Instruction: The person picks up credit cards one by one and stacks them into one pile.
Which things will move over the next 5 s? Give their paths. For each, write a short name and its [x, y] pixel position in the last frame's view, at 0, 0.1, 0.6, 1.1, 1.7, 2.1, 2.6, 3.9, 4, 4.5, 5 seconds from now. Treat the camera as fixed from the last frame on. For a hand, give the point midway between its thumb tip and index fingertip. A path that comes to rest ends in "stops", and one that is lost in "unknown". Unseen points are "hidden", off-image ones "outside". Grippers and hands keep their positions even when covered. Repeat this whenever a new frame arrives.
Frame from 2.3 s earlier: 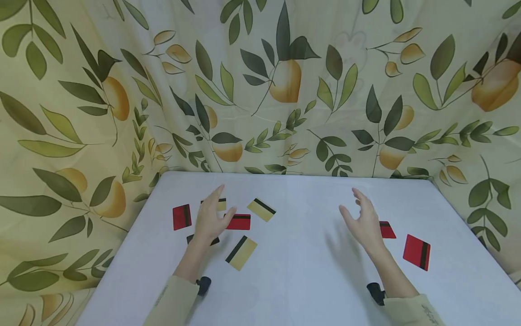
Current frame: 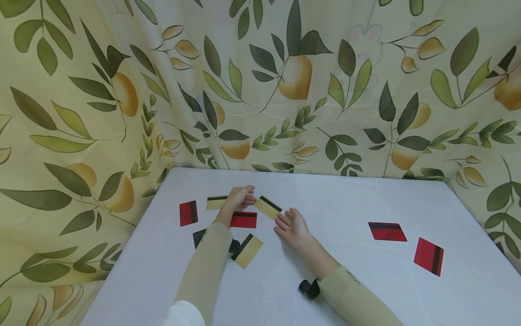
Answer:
gold card with black stripe: [268, 207] [268, 207] [269, 206] [269, 207] [271, 209] [273, 210] [278, 208] [294, 227] [294, 229] [296, 238] [295, 240]
left hand: [264, 189] [263, 190] [262, 190] [262, 191] [264, 191] [268, 197] [274, 201] [288, 225] [290, 227] [290, 235] [290, 238]

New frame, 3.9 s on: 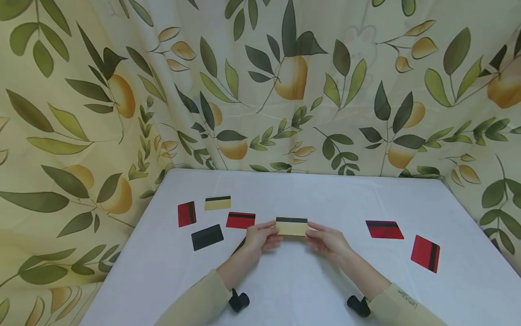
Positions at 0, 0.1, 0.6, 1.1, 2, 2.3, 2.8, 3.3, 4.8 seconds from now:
gold card with black stripe: [291, 226] [292, 228] [294, 237] stops
left hand: [286, 224] [288, 227] [288, 234] stops
right hand: [317, 226] [318, 229] [319, 238] stops

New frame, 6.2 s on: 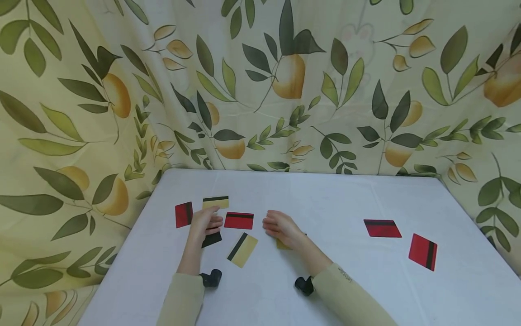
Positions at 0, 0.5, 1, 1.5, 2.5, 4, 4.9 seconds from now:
red card with black stripe: [239, 220] [239, 220] [239, 220] [241, 219] [245, 219] [282, 226] [291, 238]
left hand: [227, 208] [229, 208] [229, 209] [231, 209] [240, 218] [277, 227] [287, 241]
right hand: [278, 213] [272, 211] [272, 212] [274, 212] [272, 214] [306, 228] [316, 240]

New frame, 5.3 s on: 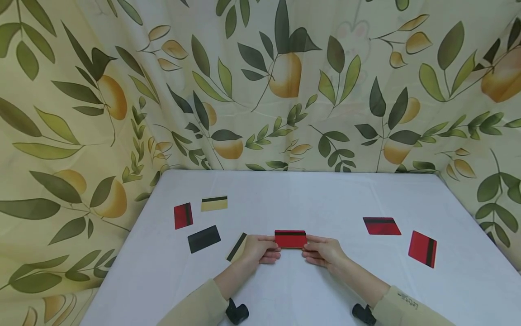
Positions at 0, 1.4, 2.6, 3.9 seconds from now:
right hand: [315, 241] [315, 239] [315, 239] [307, 230]

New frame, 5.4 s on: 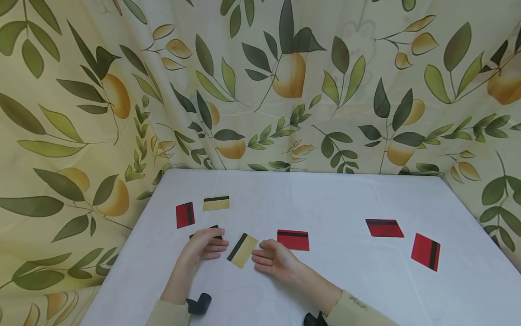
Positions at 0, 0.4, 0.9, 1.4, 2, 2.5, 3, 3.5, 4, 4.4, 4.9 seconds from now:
gold card with black stripe: [243, 251] [242, 250] [243, 249] [243, 249] [249, 246] [252, 245] [253, 240] [255, 238] [259, 240] [266, 246] [269, 252]
left hand: [233, 232] [236, 232] [237, 234] [237, 236] [243, 236] [247, 237] [252, 234] [256, 236] [260, 238] [266, 242] [270, 246]
right hand: [271, 243] [270, 242] [270, 241] [268, 239] [270, 239] [272, 237] [275, 234] [280, 232] [282, 230] [285, 234] [289, 243]

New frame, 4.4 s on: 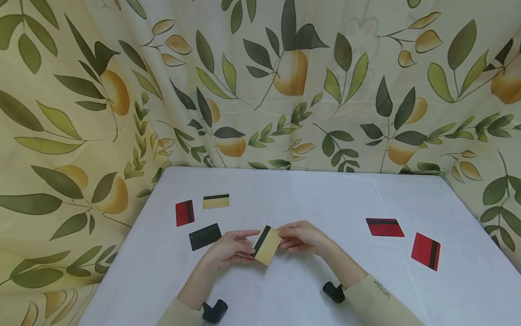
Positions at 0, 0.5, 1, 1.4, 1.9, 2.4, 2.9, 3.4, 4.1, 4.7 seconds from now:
gold card with black stripe: [266, 245] [269, 252] [276, 234] [281, 230] [290, 236] [292, 238] stops
left hand: [266, 241] [270, 245] [272, 234] [280, 235] [286, 235] stops
right hand: [286, 233] [289, 242] [300, 231] [307, 229] [314, 236] stops

